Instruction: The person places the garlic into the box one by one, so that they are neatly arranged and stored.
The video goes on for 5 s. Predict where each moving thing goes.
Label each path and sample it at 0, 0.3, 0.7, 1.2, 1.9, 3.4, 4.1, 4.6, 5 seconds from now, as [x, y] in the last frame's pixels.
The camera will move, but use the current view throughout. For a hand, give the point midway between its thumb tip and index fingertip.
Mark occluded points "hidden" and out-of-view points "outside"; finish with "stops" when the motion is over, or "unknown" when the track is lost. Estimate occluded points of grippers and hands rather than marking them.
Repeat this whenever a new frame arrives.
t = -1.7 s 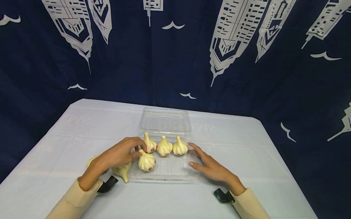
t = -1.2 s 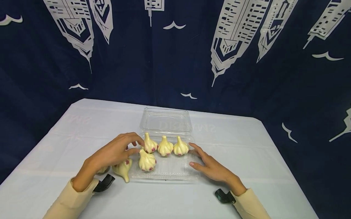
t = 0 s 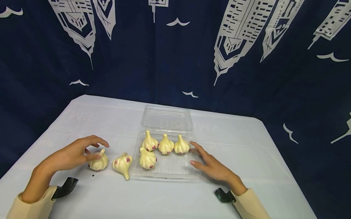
garlic bulb: [99, 161] [99, 161] [99, 161] [100, 158] [107, 149] [140, 143] [156, 150] [163, 155] [163, 159]
left hand: [108, 151] [108, 153] [109, 155] [109, 151] [114, 144] [146, 137] [163, 145] [167, 151] [167, 155]

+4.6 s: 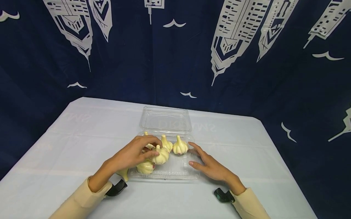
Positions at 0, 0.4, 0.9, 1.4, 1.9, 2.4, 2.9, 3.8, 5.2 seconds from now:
garlic bulb: [160, 156] [161, 160] [162, 161] stops
garlic bulb: [123, 174] [123, 174] [123, 174] [123, 174] [123, 174] [123, 174] [123, 174] [120, 166] [116, 162]
left hand: [165, 151] [165, 155] [165, 156] [164, 156] [163, 154] [158, 150] [146, 150] [128, 164] [124, 160]

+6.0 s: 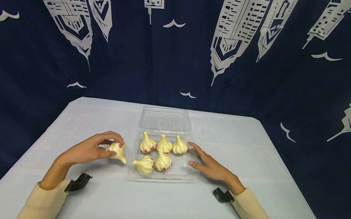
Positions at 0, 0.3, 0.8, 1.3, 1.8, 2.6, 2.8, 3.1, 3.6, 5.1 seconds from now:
garlic bulb: [117, 151] [120, 147] [122, 144] [132, 144] [140, 142] [148, 144] [151, 143] [153, 143] [162, 147] [180, 158]
left hand: [123, 149] [126, 147] [129, 144] [140, 145] [148, 145] [161, 146] [163, 148] [165, 147] [173, 143] [192, 159]

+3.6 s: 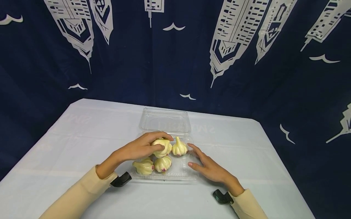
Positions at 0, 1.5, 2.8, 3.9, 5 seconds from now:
garlic bulb: [161, 148] [180, 160] [180, 166] stops
left hand: [173, 144] [191, 160] [187, 158] [142, 125] [145, 128]

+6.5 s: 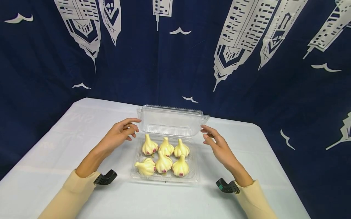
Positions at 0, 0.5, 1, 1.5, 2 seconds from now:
clear plastic clamshell box: [168, 145] [168, 155] [167, 157] stops
left hand: [143, 125] [139, 140] [139, 157] [139, 165] [139, 167]
right hand: [206, 130] [210, 147] [208, 164] [203, 173] [201, 175]

